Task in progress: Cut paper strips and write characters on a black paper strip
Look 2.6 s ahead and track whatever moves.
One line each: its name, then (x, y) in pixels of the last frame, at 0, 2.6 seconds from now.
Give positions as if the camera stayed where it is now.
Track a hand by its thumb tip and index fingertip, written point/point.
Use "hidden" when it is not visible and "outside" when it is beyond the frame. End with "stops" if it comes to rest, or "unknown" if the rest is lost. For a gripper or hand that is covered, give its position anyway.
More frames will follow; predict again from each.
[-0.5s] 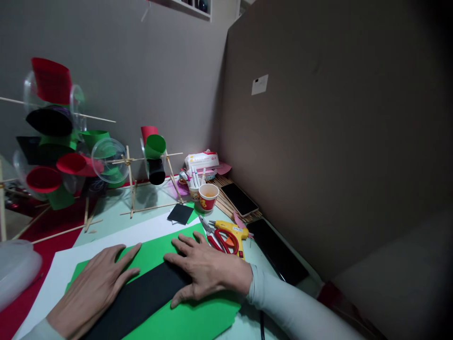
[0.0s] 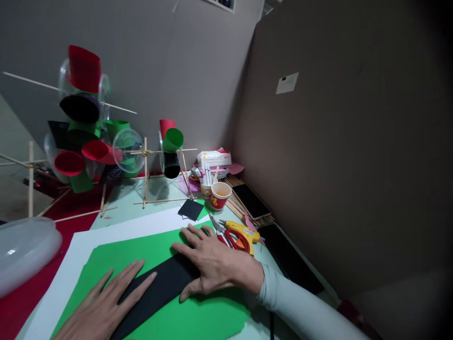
right hand: (178, 307)/(172, 246) (187, 286)/(188, 276)

